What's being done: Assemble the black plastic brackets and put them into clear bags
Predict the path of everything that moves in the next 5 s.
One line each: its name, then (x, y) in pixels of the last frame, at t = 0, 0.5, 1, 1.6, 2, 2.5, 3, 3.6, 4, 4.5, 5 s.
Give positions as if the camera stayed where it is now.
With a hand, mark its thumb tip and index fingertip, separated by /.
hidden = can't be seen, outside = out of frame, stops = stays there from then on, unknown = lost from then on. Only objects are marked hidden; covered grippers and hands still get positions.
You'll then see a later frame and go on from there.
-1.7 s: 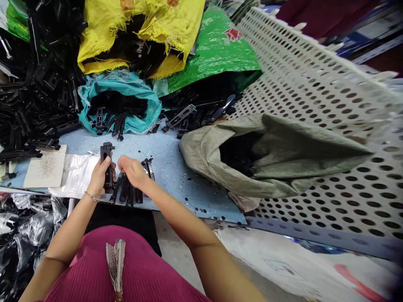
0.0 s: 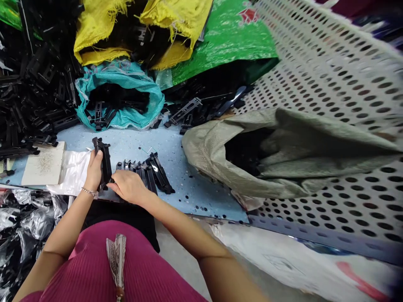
black plastic bracket: (125, 168) (125, 168) (125, 168) (125, 168) (125, 168) (125, 168) (125, 168) (125, 168) (125, 168) (114, 165) (89, 166)
black plastic bracket: (103, 164) (109, 171) (116, 165) (99, 150) (97, 155) (95, 182) (89, 184) hidden hidden hidden hidden
clear plastic bag: hidden hidden (85, 171) (85, 176) (83, 173) (83, 176) (87, 179) hidden hidden hidden hidden
clear plastic bag: hidden hidden hidden hidden hidden hidden hidden hidden hidden (86, 175) (82, 182)
left hand: (102, 151)/(105, 151) (108, 162)/(107, 157) (97, 175)/(95, 176) (87, 175)/(82, 176) (76, 174)/(83, 172) (76, 181)/(82, 166) (90, 205)/(97, 191) (50, 225)/(49, 228) unknown
right hand: (107, 182)/(115, 181) (151, 176)/(150, 164) (117, 184)/(118, 177) (100, 162)/(97, 165) (100, 166)/(99, 167) (102, 184)/(93, 196) (97, 192)/(97, 200) (98, 202)/(95, 198) (121, 188)/(115, 184) (123, 164)/(118, 161) (91, 175)/(91, 178)

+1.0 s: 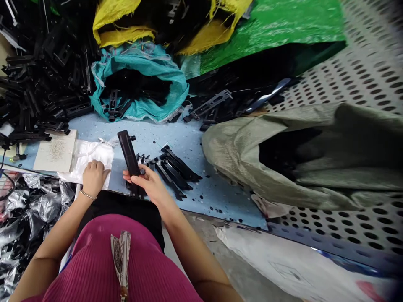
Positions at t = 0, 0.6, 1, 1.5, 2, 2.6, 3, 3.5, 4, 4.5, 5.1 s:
black plastic bracket: (141, 163) (141, 163) (141, 163) (141, 163) (141, 163) (141, 163) (141, 163) (127, 157) (102, 156) (102, 155) (109, 153)
black plastic bracket: (130, 157) (113, 140) (110, 146) (106, 173) (101, 174) hidden hidden hidden hidden hidden hidden
clear plastic bag: (96, 161) (96, 166) (93, 163) (94, 165) (99, 169) hidden hidden hidden hidden hidden hidden
left hand: (108, 166)/(105, 167) (97, 165)/(92, 165) (87, 163)/(93, 161) (87, 171)/(94, 155) (101, 195)/(111, 182) (59, 210)/(57, 213) unknown
right hand: (131, 176)/(131, 169) (114, 153)/(109, 155) (112, 157)/(111, 158) (114, 175)/(104, 186) (109, 183)/(108, 191) (109, 193)/(105, 188) (134, 181)/(127, 176) (137, 156)/(132, 153) (104, 166)/(103, 168) (104, 164)/(105, 166) (109, 163)/(108, 164)

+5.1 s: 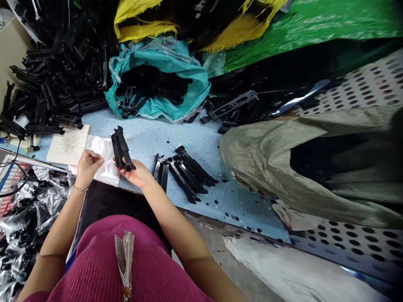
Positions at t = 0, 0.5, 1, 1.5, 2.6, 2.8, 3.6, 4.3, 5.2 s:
black plastic bracket: (186, 180) (186, 180) (186, 180) (186, 180) (186, 180) (186, 180) (186, 180) (182, 177) (125, 144)
black plastic bracket: (161, 173) (161, 173) (161, 173) (161, 173) (137, 153) (121, 148) (115, 164) hidden hidden
black plastic bracket: (122, 149) (121, 150) (119, 170) (77, 193) hidden hidden hidden hidden hidden
clear plastic bag: (104, 164) (102, 162) (106, 162) (75, 189) hidden hidden hidden hidden hidden
clear plastic bag: hidden hidden hidden (104, 159) (108, 161) (106, 163) (112, 159) hidden hidden
left hand: (104, 161)/(96, 157) (92, 161)/(100, 160) (98, 171)/(105, 154) (90, 208)/(93, 202) (109, 159)/(107, 162) (106, 160)/(104, 160) (115, 190)/(126, 175) (77, 200)/(70, 206) (108, 161)/(107, 161)
right hand: (121, 160)/(119, 161) (121, 160)/(122, 162) (120, 176)/(115, 179) (132, 189)/(127, 182) (134, 163)/(131, 164) (120, 156)/(118, 158) (115, 173)/(115, 177) (192, 188)/(192, 183) (123, 155)/(122, 157)

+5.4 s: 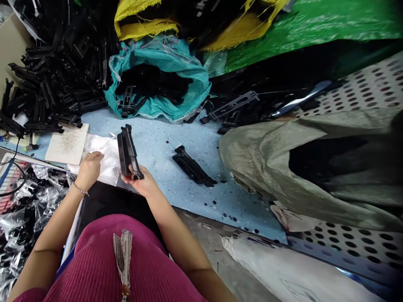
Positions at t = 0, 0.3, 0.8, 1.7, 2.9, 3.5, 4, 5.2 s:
black plastic bracket: (194, 166) (194, 166) (194, 166) hidden (130, 149) (121, 151) (117, 171) hidden
black plastic bracket: (129, 153) (121, 170) (99, 208) hidden hidden hidden hidden hidden
clear plastic bag: (105, 160) (107, 161) (93, 196) hidden hidden hidden hidden hidden
left hand: (97, 162)/(105, 157) (100, 168)/(108, 152) (94, 205)/(101, 200) (96, 183)/(96, 186) (107, 160)/(103, 158) (97, 159)/(103, 159) (97, 162)/(105, 150) unknown
right hand: (127, 167)/(123, 169) (122, 175)/(114, 182) (110, 202)/(104, 196) unknown

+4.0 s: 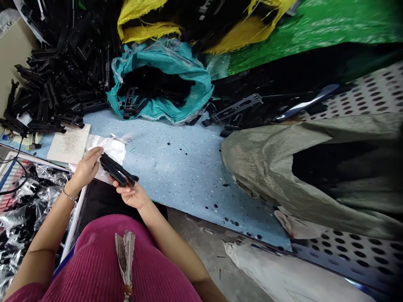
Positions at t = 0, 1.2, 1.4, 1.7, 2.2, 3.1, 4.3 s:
black plastic bracket: hidden hidden hidden hidden hidden (135, 157) (148, 166)
right hand: (122, 178)/(115, 179) (127, 177)/(126, 175) (128, 177)/(127, 174) (127, 178)/(125, 176) (129, 179)/(124, 176) (141, 151)/(143, 140) (144, 137)/(141, 144)

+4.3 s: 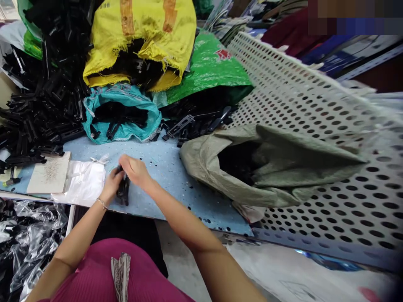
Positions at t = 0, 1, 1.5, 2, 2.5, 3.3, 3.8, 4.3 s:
black plastic bracket: (123, 184) (146, 183) stops
black plastic bracket: hidden (116, 167) (107, 158) (113, 179) (119, 177) (112, 165) (123, 179) (133, 186)
left hand: (126, 172)/(125, 169) (120, 163)/(116, 160) (106, 154)/(109, 157) (119, 164)/(119, 175) (121, 162)/(125, 169) (112, 156)/(114, 160) (121, 170)/(118, 166) (121, 166)/(118, 159)
right hand: (116, 159)/(116, 164) (124, 148)/(123, 165) (114, 176)/(117, 183) (112, 198)/(119, 191) (116, 192)/(126, 198) (117, 187)/(120, 188) (124, 141)/(121, 141) (127, 137)/(130, 140)

